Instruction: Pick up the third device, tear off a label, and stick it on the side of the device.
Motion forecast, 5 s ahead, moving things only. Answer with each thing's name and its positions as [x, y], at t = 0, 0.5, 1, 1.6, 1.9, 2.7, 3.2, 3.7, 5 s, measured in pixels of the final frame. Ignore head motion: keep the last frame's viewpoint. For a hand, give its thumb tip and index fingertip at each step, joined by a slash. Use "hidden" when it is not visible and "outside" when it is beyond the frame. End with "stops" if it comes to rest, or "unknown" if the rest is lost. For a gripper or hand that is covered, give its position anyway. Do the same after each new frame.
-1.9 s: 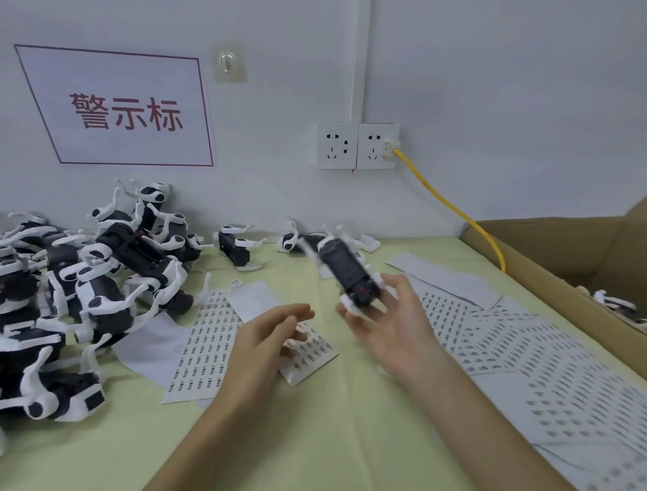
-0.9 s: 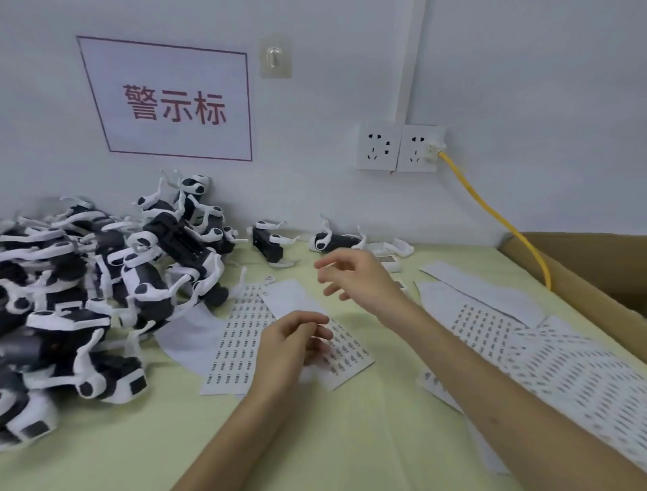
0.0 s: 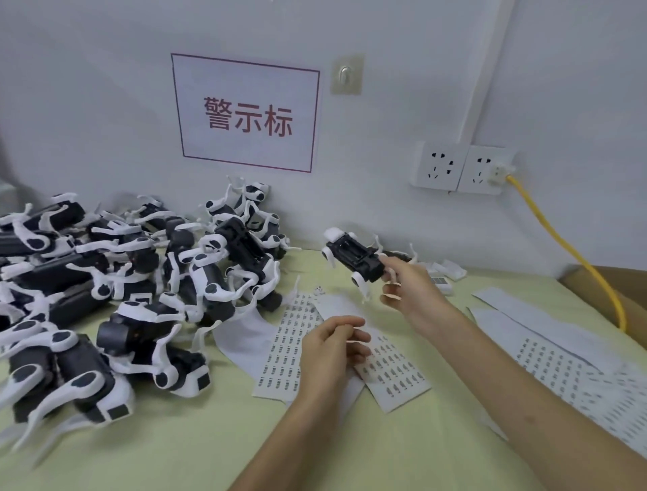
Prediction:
black and white robot dog: [355, 257] [375, 312] [399, 323] [406, 328] [398, 323] [414, 326] [411, 319] [392, 221] [426, 281]
left hand: [350, 333]/[368, 326] [363, 302]/[393, 308] [396, 311]/[412, 318] [386, 307]/[422, 326] [366, 300]/[408, 318] [382, 313]/[411, 333] [384, 323]/[389, 377] [405, 346]/[386, 380] [403, 348]/[389, 371]
right hand: [379, 258]/[378, 265] [414, 324]/[402, 317] [403, 326]/[407, 320] [402, 321]/[407, 322] [422, 325]/[413, 313] [390, 350]/[395, 312] [401, 321]/[401, 311] [398, 238]/[392, 211] [430, 288]/[424, 269]

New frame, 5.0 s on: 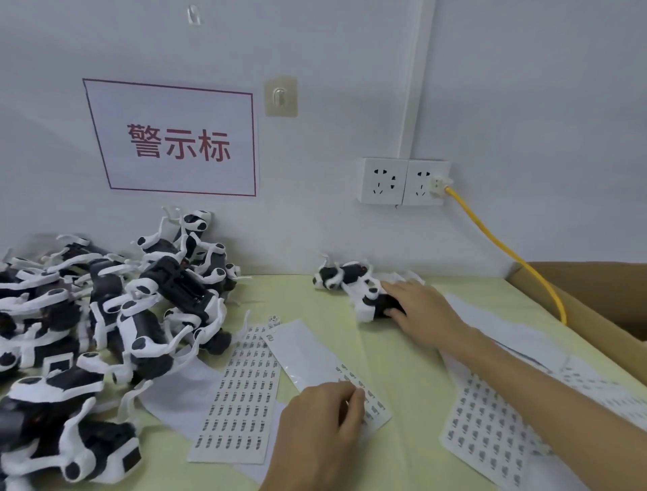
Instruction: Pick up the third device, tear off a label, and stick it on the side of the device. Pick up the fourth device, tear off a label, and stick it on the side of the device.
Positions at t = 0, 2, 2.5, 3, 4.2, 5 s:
black and white robot dog: [378, 303] [455, 294] stops
black and white robot dog: [182, 286] [178, 287] [207, 281] [251, 301] [354, 363] [302, 354]
left hand: [359, 380]/[348, 406] [307, 385]/[315, 395] unknown
right hand: [386, 306]/[379, 285] [158, 308]/[197, 252] [228, 271]/[235, 255] [262, 304]/[272, 275] [410, 432]/[384, 390] [398, 410]/[385, 375]

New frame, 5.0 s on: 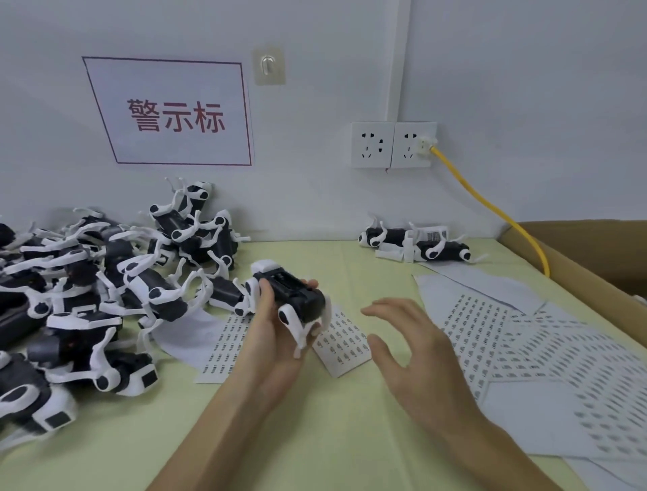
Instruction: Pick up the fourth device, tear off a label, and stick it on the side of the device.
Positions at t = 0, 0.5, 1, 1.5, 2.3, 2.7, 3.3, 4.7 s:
black and white robot dog: [289, 293] [280, 300] [308, 316] [327, 320] [318, 317] [315, 322] [336, 330] [344, 342]
white label sheet: [332, 334] [360, 347] [395, 301] [396, 305] [395, 309] [396, 309] [391, 309] [392, 367]
left hand: [270, 276]/[314, 285] [269, 283]/[300, 295] [343, 315]/[354, 330] [351, 311]/[353, 316] [351, 326]/[351, 312] [327, 284]/[339, 310] [357, 314]/[367, 298] [368, 343]/[366, 318]
right hand: [371, 334]/[359, 306] [360, 367]/[371, 328] [410, 305]/[423, 284] [410, 308]/[421, 292] [415, 309]/[424, 294] [411, 308]/[423, 294] [405, 310]/[409, 295] [378, 333]/[382, 341]

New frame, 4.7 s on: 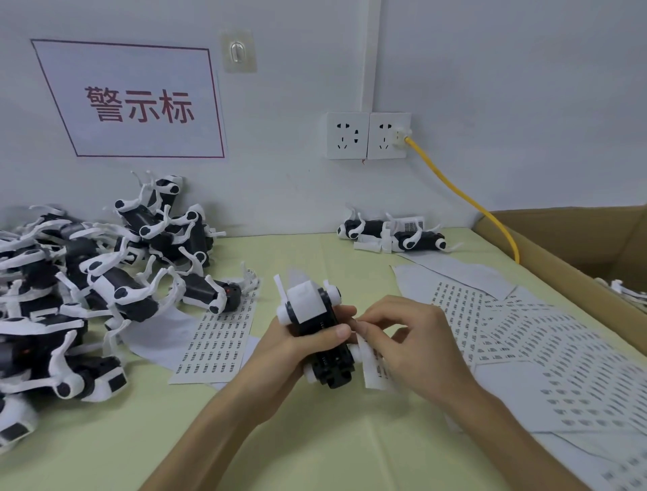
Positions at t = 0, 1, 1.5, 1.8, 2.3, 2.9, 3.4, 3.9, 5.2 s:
black and white robot dog: [320, 334] [316, 337] [309, 329] [304, 326] [305, 320] [312, 323] [314, 326] [316, 327] [271, 276]
white label sheet: [370, 356] [374, 360] [369, 364] [368, 361] [361, 360] [367, 363] [374, 368] [376, 369] [318, 309]
small white label sticker: hidden hidden [362, 314] [358, 311] [352, 298] [359, 301] [364, 301] hidden hidden
left hand: [343, 334]/[343, 310] [344, 332]/[340, 313] [323, 297]/[350, 301] [319, 295]/[345, 295] [317, 293]/[340, 288] [329, 299]/[351, 290] [333, 303]/[355, 294] [336, 310]/[357, 298] [266, 272]/[280, 269]
right hand: [354, 324]/[358, 331] [363, 317]/[360, 329] [373, 304]/[368, 311] [371, 306]/[363, 301] [361, 309]/[351, 312] [362, 308]/[356, 309] [365, 306]/[358, 309] [366, 305]/[352, 308] [333, 318]/[301, 279]

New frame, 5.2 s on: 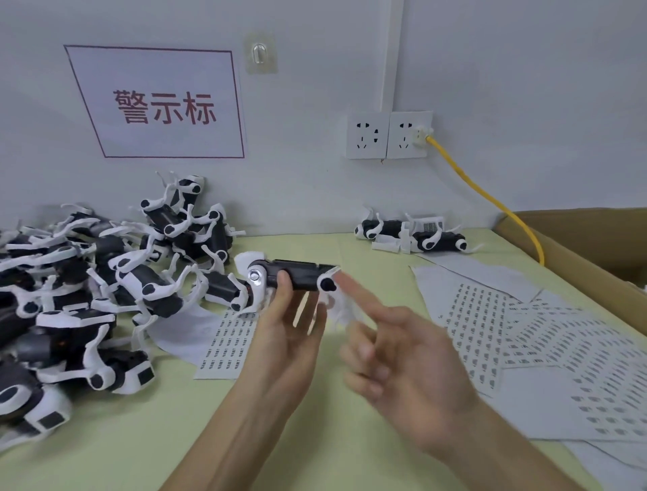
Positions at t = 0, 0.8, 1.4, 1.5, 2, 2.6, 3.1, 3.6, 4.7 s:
black and white robot dog: [295, 275] [320, 267] [319, 269] [319, 270] [317, 269] [319, 269] [321, 271] [319, 273] [317, 275]
left hand: [290, 271]/[303, 268] [337, 282]/[370, 287] [340, 284]/[369, 293] [342, 284]/[367, 294] [339, 284]/[344, 295] [340, 284]/[348, 285] [342, 282]/[350, 289] [345, 281]/[347, 298] [335, 280]/[350, 303]
right hand: [361, 318]/[327, 278] [353, 327]/[333, 281] [355, 326]/[335, 281] [356, 325]/[337, 282] [356, 329]/[335, 283] [357, 328]/[335, 285] [356, 327]/[335, 284] [356, 329]/[332, 287] [350, 333]/[327, 291]

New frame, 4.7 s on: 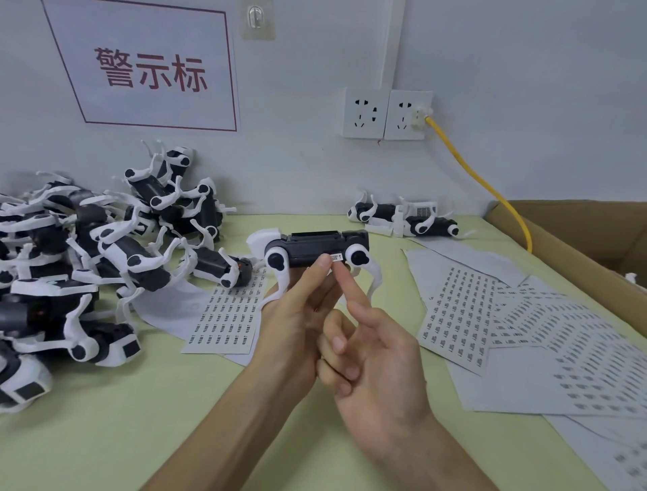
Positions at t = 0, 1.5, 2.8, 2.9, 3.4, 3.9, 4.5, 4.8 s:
small white label sticker: [337, 257] [335, 259] [326, 260] [327, 262] [330, 269] [327, 269] hidden hidden
left hand: [332, 253]/[346, 277] [332, 256]/[331, 281] [330, 266]/[328, 255] [327, 267]/[325, 259] [328, 264]/[341, 268] [318, 262]/[331, 270] [331, 269]/[331, 266] [332, 272]/[331, 272]
right hand: [347, 306]/[324, 264] [342, 310]/[324, 267] [356, 260]/[352, 238] [355, 266]/[351, 245] [358, 274]/[356, 259] [357, 273]/[353, 259] [353, 277]/[350, 261] [348, 279]/[347, 243]

